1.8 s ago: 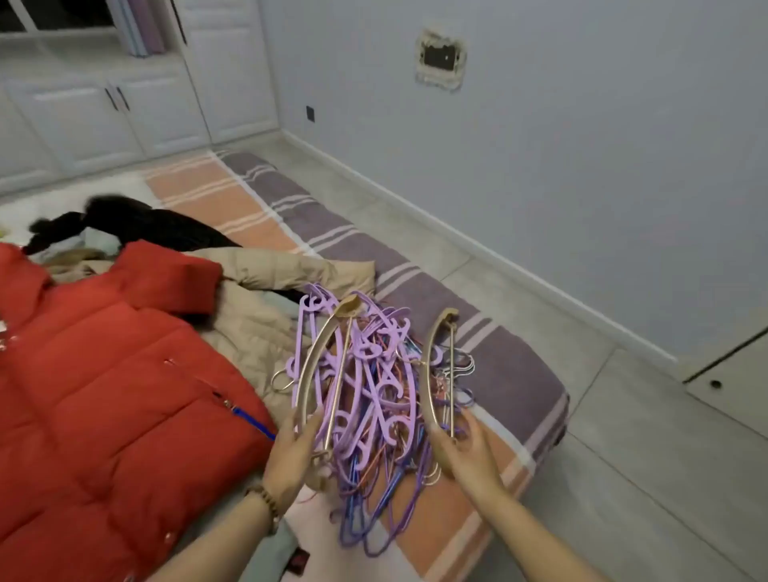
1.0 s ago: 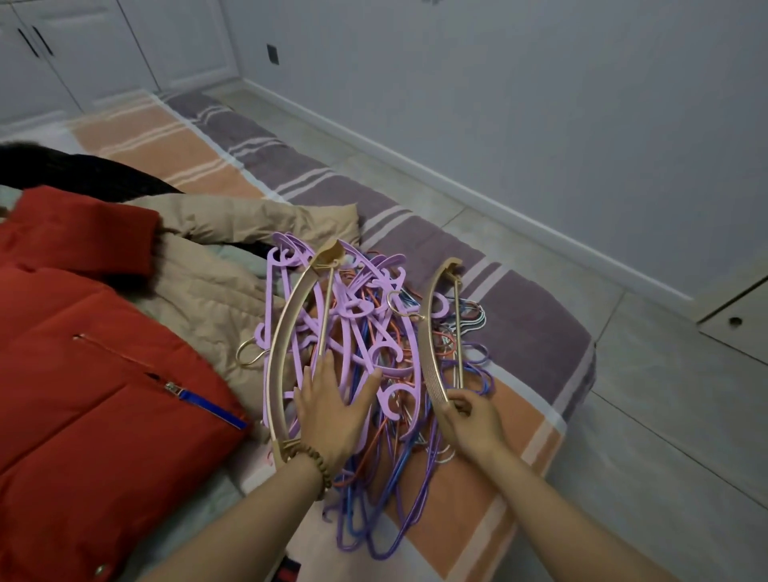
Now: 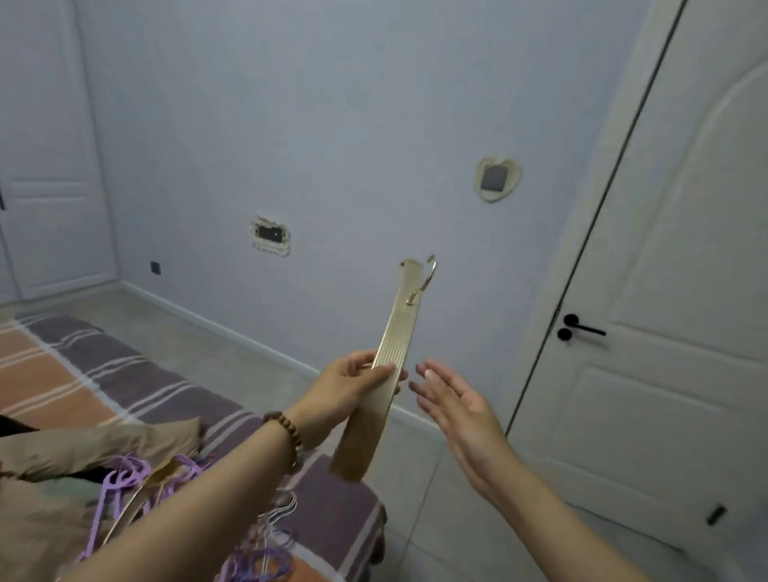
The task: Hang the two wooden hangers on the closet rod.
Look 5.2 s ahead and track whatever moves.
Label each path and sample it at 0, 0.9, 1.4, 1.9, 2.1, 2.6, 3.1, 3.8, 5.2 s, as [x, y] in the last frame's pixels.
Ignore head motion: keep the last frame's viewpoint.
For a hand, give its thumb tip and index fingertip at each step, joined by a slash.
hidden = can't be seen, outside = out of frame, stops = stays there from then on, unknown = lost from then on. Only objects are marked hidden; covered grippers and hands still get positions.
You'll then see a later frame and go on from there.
gold wooden hanger: [138, 504] hidden hidden hidden hidden hidden hidden hidden [112, 541]

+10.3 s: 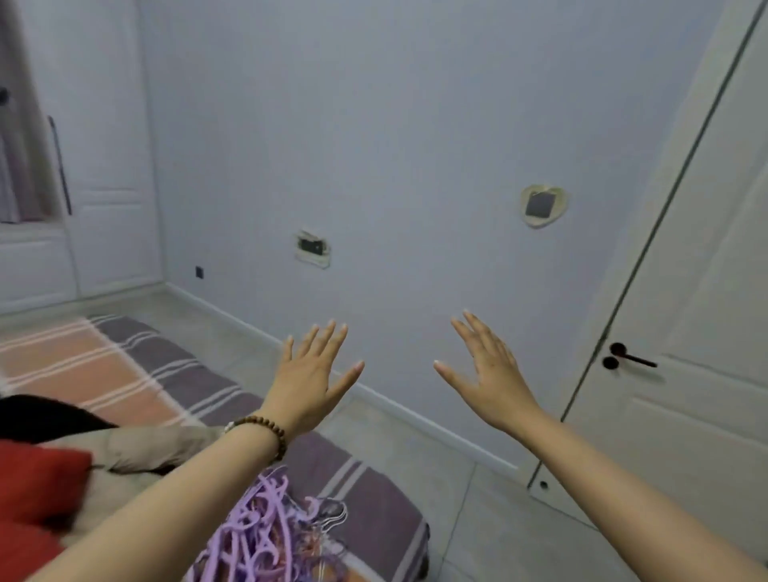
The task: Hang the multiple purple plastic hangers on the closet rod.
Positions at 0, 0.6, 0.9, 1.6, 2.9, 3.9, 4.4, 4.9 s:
purple plastic hanger: hidden [205, 537] [205, 537] [205, 537] [204, 503] [408, 325] outside hidden
left hand: [360, 366]/[344, 318] [225, 545]/[200, 526] outside outside [173, 548]/[190, 560] [358, 358]/[373, 392] outside unknown
right hand: [437, 360]/[452, 314] [266, 538]/[274, 499] outside/[246, 556] outside/[233, 573] [245, 517]/[246, 515] [446, 327]/[432, 329] unknown

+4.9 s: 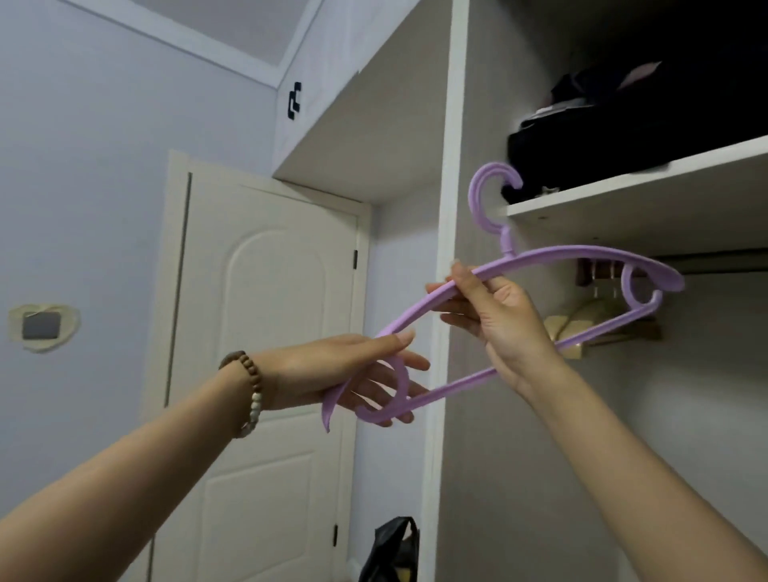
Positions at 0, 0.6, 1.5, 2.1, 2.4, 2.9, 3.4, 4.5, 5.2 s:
purple plastic hanger: [510, 294] [671, 312] [628, 325] [616, 324] stops
left hand: [412, 339]/[428, 367] [614, 320]/[616, 338] [605, 335]/[599, 324] [548, 328]/[538, 316] [394, 315]/[391, 296] outside unknown
right hand: [452, 266]/[442, 281] [620, 291]/[632, 289] [602, 299]/[600, 307] [582, 309]/[616, 294] [464, 301]/[488, 267] outside unknown

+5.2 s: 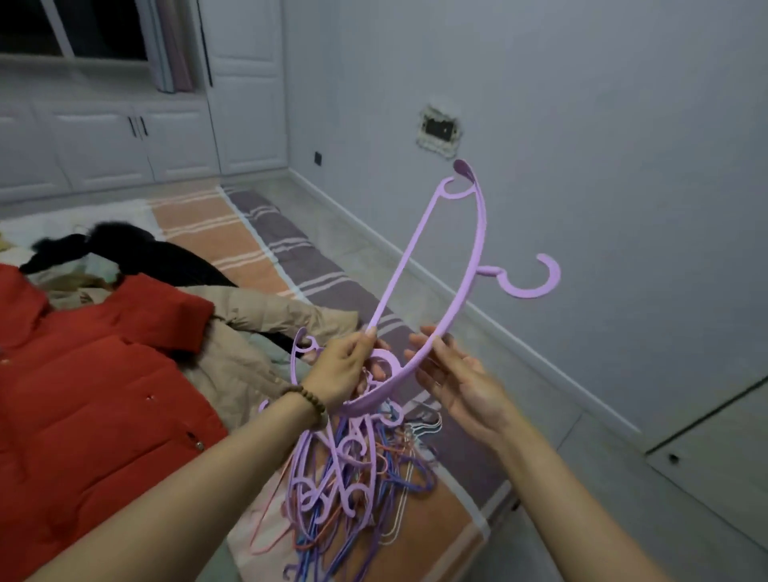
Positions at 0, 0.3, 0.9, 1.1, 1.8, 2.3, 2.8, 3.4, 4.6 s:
purple plastic hanger: [442, 288] outside hidden hidden hidden hidden hidden hidden hidden
left hand: [373, 329]/[387, 355] [607, 168]/[618, 236] unknown
right hand: [429, 344]/[419, 331] [745, 178]/outside unknown

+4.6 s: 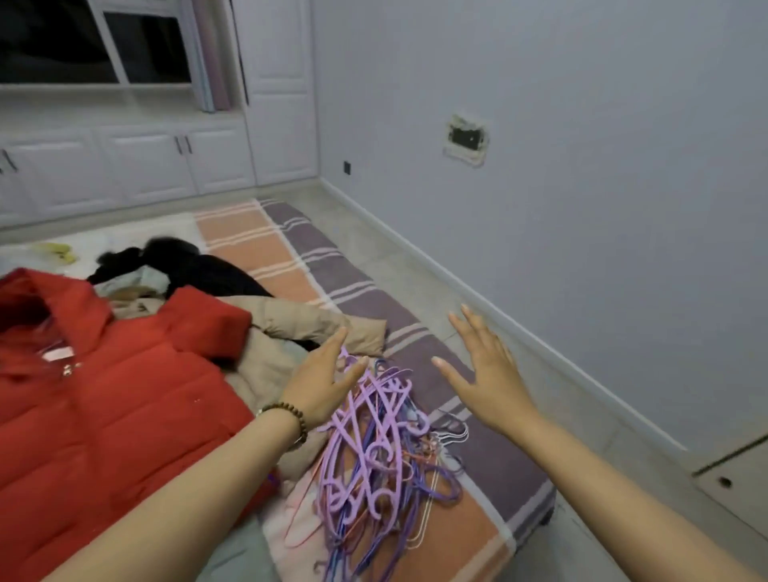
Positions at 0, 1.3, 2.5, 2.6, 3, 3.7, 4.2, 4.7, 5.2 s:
left hand: [371, 357]/[348, 324] [378, 465]/[375, 461] unknown
right hand: [432, 357]/[447, 308] [399, 456]/[393, 457] unknown

